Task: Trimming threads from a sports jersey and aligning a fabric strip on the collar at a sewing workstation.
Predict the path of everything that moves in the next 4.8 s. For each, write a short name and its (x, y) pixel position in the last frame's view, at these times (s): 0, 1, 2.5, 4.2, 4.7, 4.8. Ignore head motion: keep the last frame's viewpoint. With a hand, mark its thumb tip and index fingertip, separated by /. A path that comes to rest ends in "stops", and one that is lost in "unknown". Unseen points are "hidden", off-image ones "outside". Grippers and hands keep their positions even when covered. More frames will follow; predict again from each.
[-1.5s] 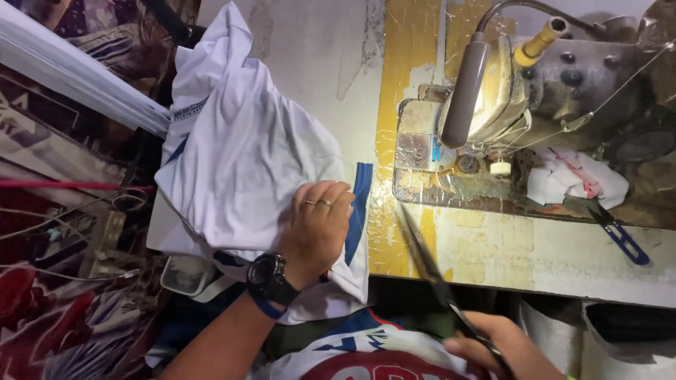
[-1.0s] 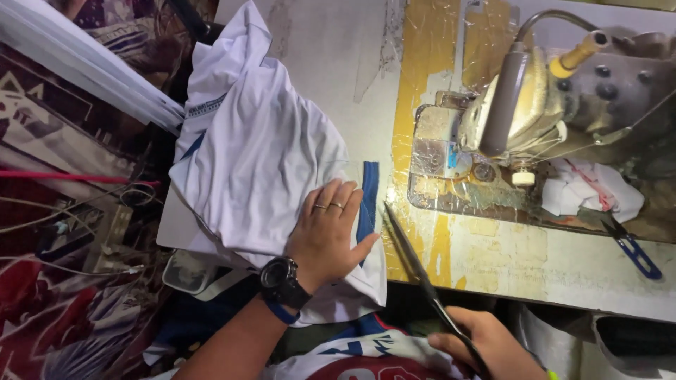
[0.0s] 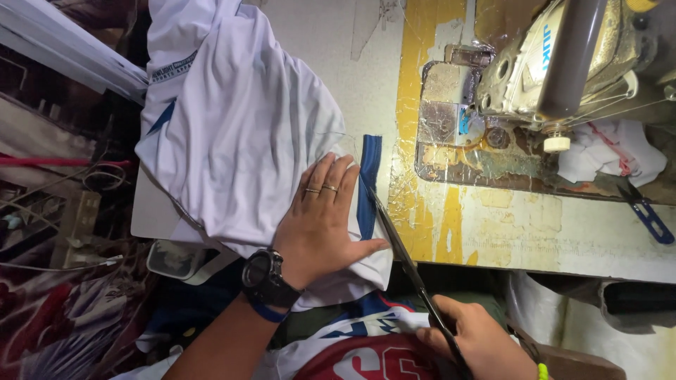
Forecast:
large black scissors: (420, 290) (418, 291) (407, 270) (583, 194) stops
white jersey piece with blue trim: (248, 142) (240, 146) (242, 136) (318, 244) hidden hidden
left hand: (388, 245)/(356, 165) (388, 248)/(353, 166) (370, 226)/(357, 152) outside (421, 160)/(415, 138) (428, 232)/(427, 207)
right hand: (415, 331)/(414, 325) (415, 326)/(416, 331) (399, 301)/(418, 309) unknown

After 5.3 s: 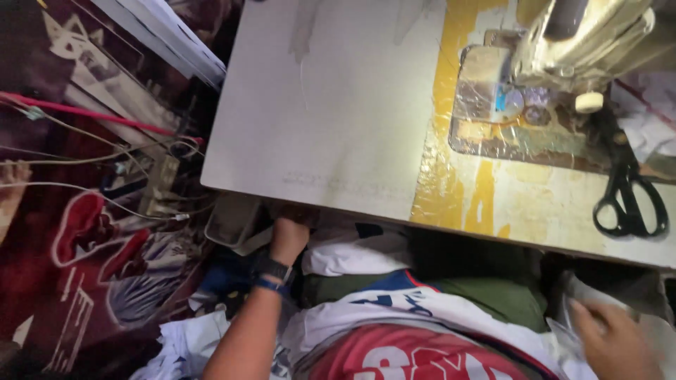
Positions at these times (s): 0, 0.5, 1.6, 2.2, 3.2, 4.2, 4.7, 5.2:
white jersey back panel printed LINSAGAN 22: hidden (338, 263) (338, 100) (329, 95) (375, 86) (369, 103) stops
white jersey front panel with blue V collar: (407, 304) (407, 304) (407, 304) (407, 304) (407, 304) (376, 259) (372, 287) (148, 209)
left hand: (310, 223)/(312, 217) (375, 294)/(360, 293) (370, 92)/(361, 47) (457, 100)/(462, 66) (363, 92)/(333, 45) (369, 277)/(367, 272) (249, 295)/(260, 286) (129, 69)/(133, 49)
right hand: (570, 313)/(574, 315) (376, 290)/(371, 278) (448, 231)/(436, 213) (455, 236)/(470, 226) (469, 235)/(465, 204) (443, 283)/(440, 262) (560, 350)/(540, 334) (526, 327)/(514, 309)

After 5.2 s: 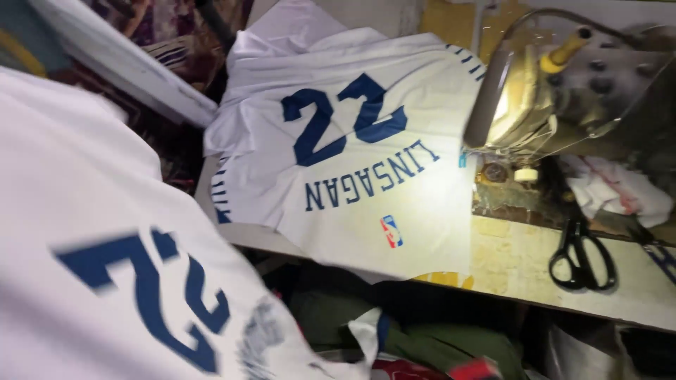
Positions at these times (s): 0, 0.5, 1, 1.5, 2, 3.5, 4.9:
white jersey back panel printed LINSAGAN 22: (354, 148) (354, 148) (354, 148) (354, 148) (354, 148) (413, 85) (411, 79)
white jersey front panel with blue V collar: (137, 264) (280, 128) (311, 131) (303, 130) (296, 137) (306, 140) (313, 134)
left hand: (127, 132)/(132, 116) (466, 161)/(455, 129) (463, 190)/(456, 128) (425, 234)/(392, 244) (445, 219)/(449, 196) (449, 224)/(435, 211) (447, 207)/(464, 183)
right hand: (492, 372)/(481, 353) (442, 255)/(455, 265) (414, 249)/(423, 255) (519, 238)/(514, 251) (474, 188)/(478, 177) (462, 258)/(451, 258) (466, 254)/(457, 255)

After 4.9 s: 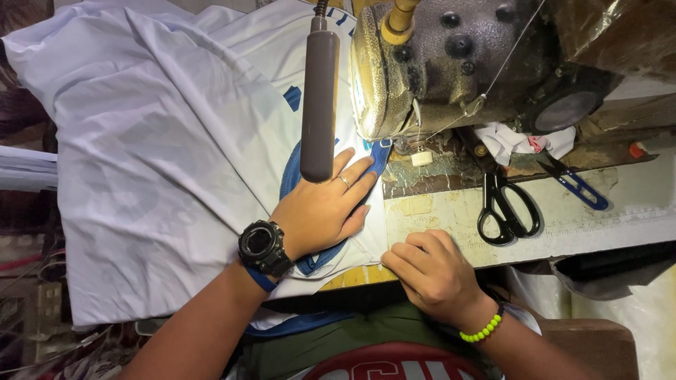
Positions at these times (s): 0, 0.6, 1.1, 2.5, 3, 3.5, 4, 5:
left hand: (364, 205)/(375, 173) (371, 213)/(373, 178) (374, 222)/(370, 181) (376, 238)/(372, 196) (376, 233)/(371, 188) (374, 226)/(366, 182) (370, 226)/(366, 184) (377, 233)/(370, 187)
right hand: (394, 257)/(386, 259) (394, 258)/(386, 259) (393, 259)/(387, 258) (401, 141)/(403, 128) (401, 148)/(403, 157) (399, 143)/(404, 152) (389, 142)/(397, 151) (616, 176)/(668, 138)

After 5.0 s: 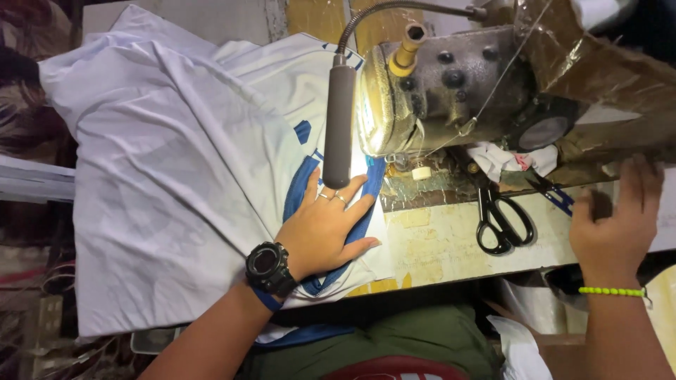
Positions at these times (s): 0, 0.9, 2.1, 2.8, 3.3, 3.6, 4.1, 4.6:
white jersey back panel printed LINSAGAN 22: (301, 90) (289, 83) (290, 94) (291, 95) (289, 91) (292, 93) (296, 85) (296, 67)
left hand: (379, 242)/(372, 200) (372, 223)/(366, 183) (387, 253)/(384, 251) (366, 199)/(358, 196) (366, 203)/(366, 195) (368, 200)/(367, 185) (364, 200)/(363, 182) (354, 154)/(350, 138)
right hand: (594, 191)/(636, 157) (477, 189)/(470, 181) (390, 250)/(385, 247) (382, 251)/(382, 251) (389, 265)/(377, 255) (387, 267)/(376, 255) (380, 251)/(371, 243) (372, 192)/(366, 193)

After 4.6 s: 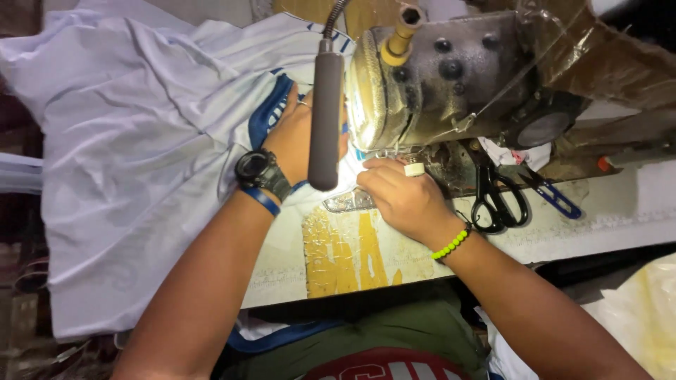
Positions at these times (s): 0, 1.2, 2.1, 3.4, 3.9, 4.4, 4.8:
white jersey back panel printed LINSAGAN 22: (285, 47) (290, 57) (290, 103) (290, 103) (170, 229) (286, 233) (280, 223)
white jersey front panel with blue V collar: (158, 174) (154, 163) (121, 173) (55, 173) (149, 149) (167, 268) (161, 262)
left hand: (347, 143)/(343, 126) (344, 172)/(354, 171) (246, 36)/(247, 15) outside (282, 222)/(307, 196) (385, 258)/(357, 182) (392, 277)/(378, 268)
right hand: (366, 184)/(360, 185) (608, 176)/(635, 160) (489, 298)/(477, 282) (327, 316)/(324, 319) (218, 302)/(210, 309) (395, 333)/(402, 331) (401, 309)/(411, 333)

